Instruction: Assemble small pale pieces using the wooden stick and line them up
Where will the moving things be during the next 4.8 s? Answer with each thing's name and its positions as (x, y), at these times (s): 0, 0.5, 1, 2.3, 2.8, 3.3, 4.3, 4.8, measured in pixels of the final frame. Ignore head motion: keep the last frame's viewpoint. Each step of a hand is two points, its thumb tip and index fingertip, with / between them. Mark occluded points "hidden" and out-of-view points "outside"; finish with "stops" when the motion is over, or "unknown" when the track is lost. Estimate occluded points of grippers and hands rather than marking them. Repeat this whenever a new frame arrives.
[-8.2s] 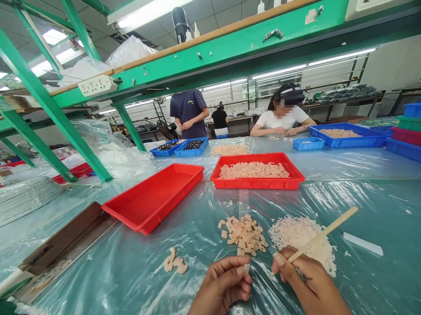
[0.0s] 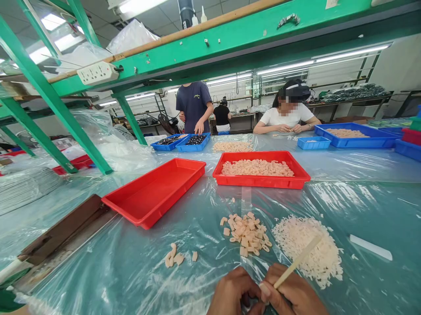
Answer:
wooden stick: hidden hidden (331, 243) (344, 277) (280, 283) (277, 289) (330, 266) (290, 256)
small pale piece: (195, 256) (195, 256) (195, 256) hidden hidden (254, 295) hidden hidden
left hand: (257, 307)/(255, 311) (260, 304)/(251, 310) (262, 291)/(252, 285) (193, 255)/(200, 259) (220, 269)/(224, 259) (257, 296)/(251, 277) (261, 308)/(274, 292) (262, 305)/(268, 300)

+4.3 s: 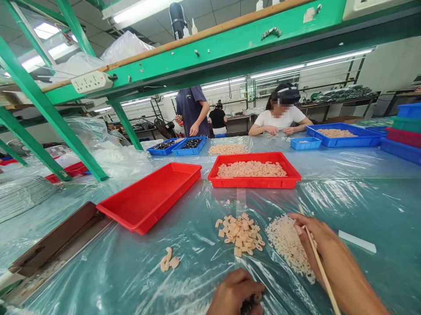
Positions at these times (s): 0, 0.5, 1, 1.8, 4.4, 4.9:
wooden stick: (319, 262) (281, 254) (271, 282) (297, 262) hidden (272, 298)
left hand: (256, 308)/(268, 292) (257, 305)/(263, 299) (257, 304)/(262, 305) (258, 301)/(261, 306) (248, 303)/(239, 288) (249, 300)/(241, 293)
right hand: (301, 229)/(290, 220) (261, 270)/(262, 298) (255, 281)/(265, 306) (260, 274)/(266, 304) unknown

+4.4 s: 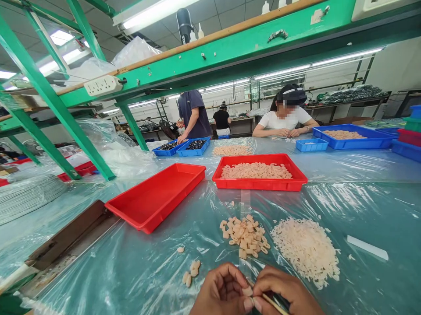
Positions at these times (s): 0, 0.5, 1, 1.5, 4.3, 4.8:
wooden stick: hidden (278, 301) (294, 303) (310, 276) hidden hidden
small pale piece: (248, 291) (252, 292) (256, 290) hidden (240, 252) hidden
left hand: (255, 304)/(245, 289) (256, 301)/(247, 295) (260, 297)/(249, 292) (266, 314)/(271, 314) (242, 245)/(241, 242) (194, 261)/(204, 263)

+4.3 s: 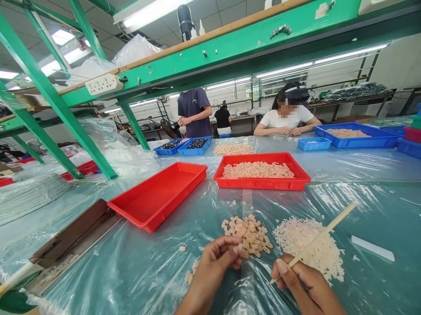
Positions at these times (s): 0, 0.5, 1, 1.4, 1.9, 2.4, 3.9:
wooden stick: hidden hidden hidden (297, 304) (316, 281) (285, 254) (339, 265)
small pale piece: hidden hidden (252, 286) (259, 293) (266, 301) hidden hidden
left hand: (244, 245)/(243, 242) (195, 260)/(206, 262) (258, 286)/(252, 283) (263, 294)/(258, 291) (267, 311)/(273, 300) (261, 307)/(270, 305) (262, 308)/(268, 308)

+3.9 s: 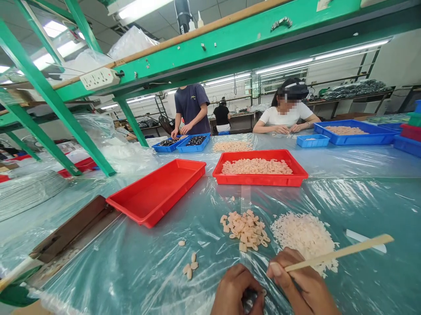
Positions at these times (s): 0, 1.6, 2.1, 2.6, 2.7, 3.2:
wooden stick: (332, 255) hidden (277, 276) (286, 272) (289, 271) (318, 268)
small pale piece: (193, 257) (231, 262) (254, 274) (242, 261) (239, 258) (260, 289)
left hand: (259, 299)/(264, 298) (233, 259)/(230, 258) (259, 278)/(258, 269) unknown

